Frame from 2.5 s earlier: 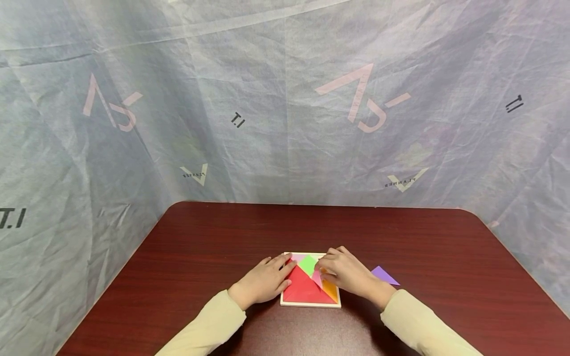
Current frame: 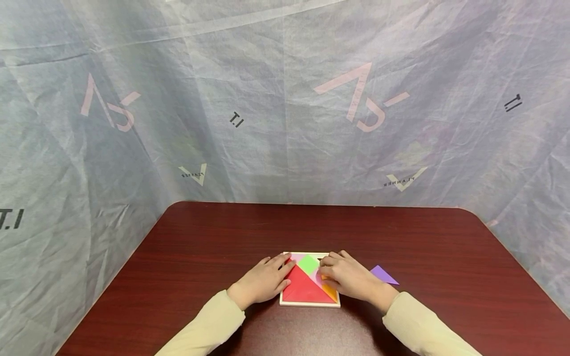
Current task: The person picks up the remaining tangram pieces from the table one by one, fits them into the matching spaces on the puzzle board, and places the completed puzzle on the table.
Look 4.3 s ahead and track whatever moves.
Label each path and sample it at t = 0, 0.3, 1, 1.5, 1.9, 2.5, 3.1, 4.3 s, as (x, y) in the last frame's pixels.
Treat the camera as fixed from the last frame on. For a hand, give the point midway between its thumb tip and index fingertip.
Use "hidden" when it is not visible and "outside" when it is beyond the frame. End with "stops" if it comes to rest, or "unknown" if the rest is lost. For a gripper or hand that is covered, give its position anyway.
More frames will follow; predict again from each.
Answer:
right hand: (323, 281) (326, 277) (346, 270) (364, 272) (372, 274) (377, 277) stops

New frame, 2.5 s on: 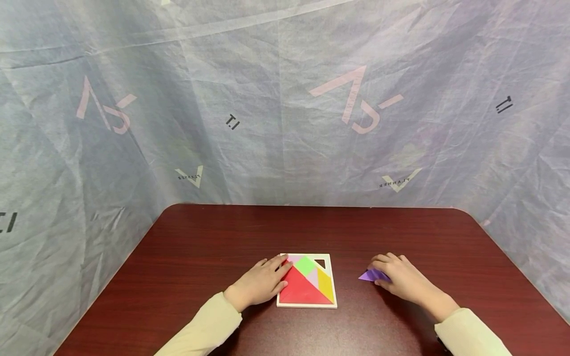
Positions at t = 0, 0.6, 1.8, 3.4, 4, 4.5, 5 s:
purple triangle tangram piece: (374, 276) (374, 275) (371, 272) (366, 266) (366, 263) (367, 265) (363, 262)
right hand: (374, 277) (374, 276) (374, 273) (371, 269) (374, 265) stops

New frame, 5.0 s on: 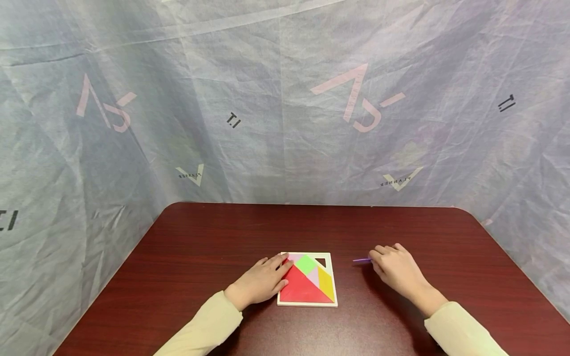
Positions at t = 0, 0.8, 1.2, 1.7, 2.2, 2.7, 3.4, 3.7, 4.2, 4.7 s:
purple triangle tangram piece: (364, 261) (353, 256) (344, 255) (336, 256) (327, 254) (322, 254) (318, 253) (318, 252) (316, 252) (315, 257)
right hand: (378, 262) (365, 260) (355, 260) (346, 261) (338, 260) (332, 259) (331, 258) (331, 258) (328, 258) (321, 262)

